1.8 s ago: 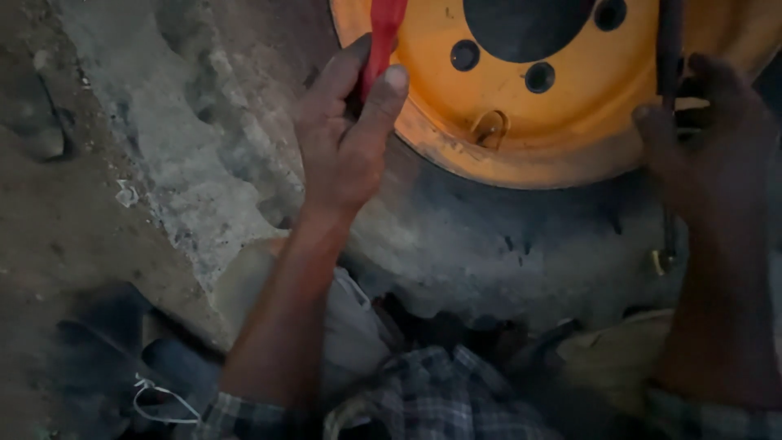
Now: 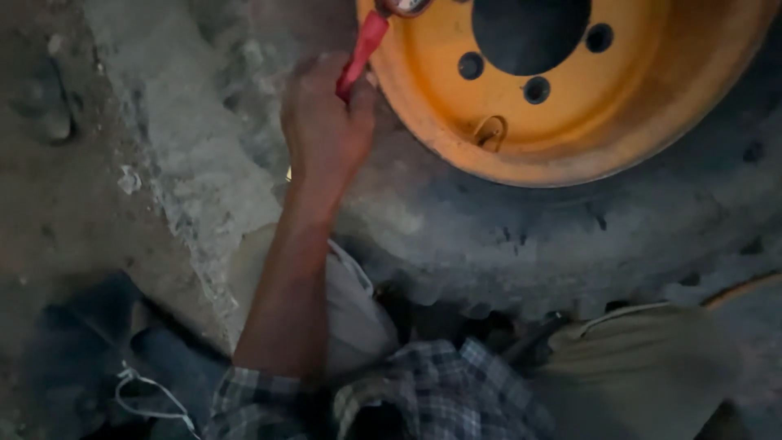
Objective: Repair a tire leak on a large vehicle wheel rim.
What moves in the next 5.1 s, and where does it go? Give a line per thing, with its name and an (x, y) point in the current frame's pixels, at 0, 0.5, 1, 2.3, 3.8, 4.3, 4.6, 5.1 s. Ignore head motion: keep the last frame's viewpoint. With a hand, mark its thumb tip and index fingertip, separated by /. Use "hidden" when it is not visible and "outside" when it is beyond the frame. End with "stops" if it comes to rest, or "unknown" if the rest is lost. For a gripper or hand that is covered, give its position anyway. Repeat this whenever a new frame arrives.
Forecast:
red-handled tire pressure gauge: (345, 90) (290, 71) hidden (265, 88) stops
left hand: (369, 79)/(354, 72) (310, 71)/(291, 62) (336, 48)/(312, 35) outside/(399, 409) (368, 421)/(407, 404) (371, 420)/(410, 394) (355, 423)/(400, 400) (364, 420)/(407, 396)

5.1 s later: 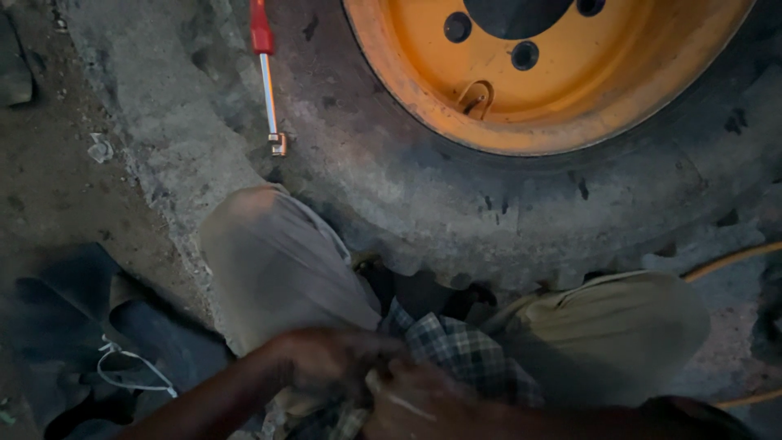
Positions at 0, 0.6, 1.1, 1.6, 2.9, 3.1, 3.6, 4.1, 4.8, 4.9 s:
small metal valve tool: hidden hidden (528, 89) (521, 85) (508, 84) (510, 88) hidden hidden hidden hidden
left hand: (365, 402)/(407, 378) (380, 350)/(415, 321) (500, 85)/(501, 75) (509, 81)/(504, 79) (507, 70)/(506, 70) (505, 73)/(506, 64) (517, 81)/(503, 67) (517, 56)/(510, 60) (509, 98)/(504, 77) (514, 103)/(508, 81)
right hand: outside/(381, 439) (438, 402)/(420, 378) (543, 93)/(549, 74) (532, 84)/(542, 74) (523, 86)/(520, 84) (520, 88)/(517, 85) (517, 98)/(532, 96) (509, 84)/(530, 72) (528, 93)/(520, 70) (529, 93)/(522, 75)

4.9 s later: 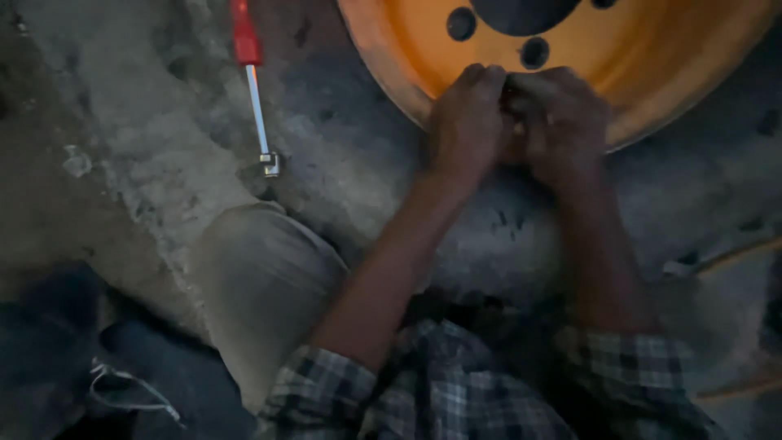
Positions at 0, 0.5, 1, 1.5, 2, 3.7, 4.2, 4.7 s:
left hand: (511, 107)/(503, 84) (525, 103)/(522, 85) (471, 65)/(472, 49) (498, 50)/(496, 57) (494, 48)/(493, 66) (509, 65)/(502, 36) (510, 59)/(506, 23) (509, 52)/(503, 33)
right hand: (527, 100)/(519, 81) (538, 103)/(541, 97) (514, 121)/(528, 110) (513, 129)/(527, 110) (508, 108)/(547, 65) unknown

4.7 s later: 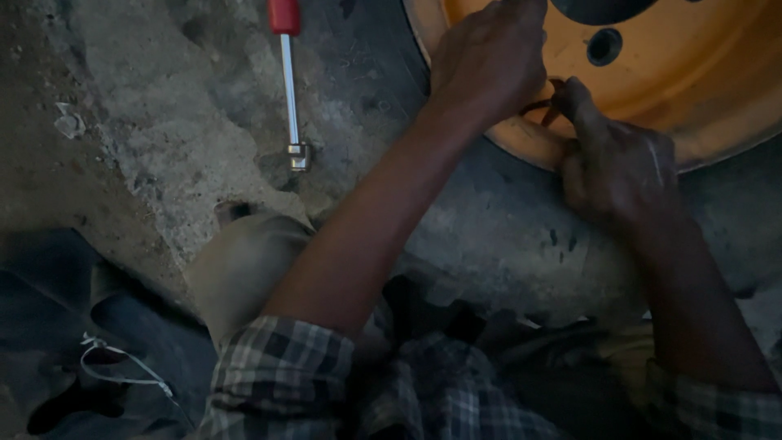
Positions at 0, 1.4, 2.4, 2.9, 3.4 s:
left hand: (533, 39)/(530, 16) (533, 32)/(540, 7) (539, 27)/(540, 14) (535, 28)/(540, 5) (531, 29)/(538, 3)
right hand: (573, 145)/(574, 77) (471, 297)/(468, 277) stops

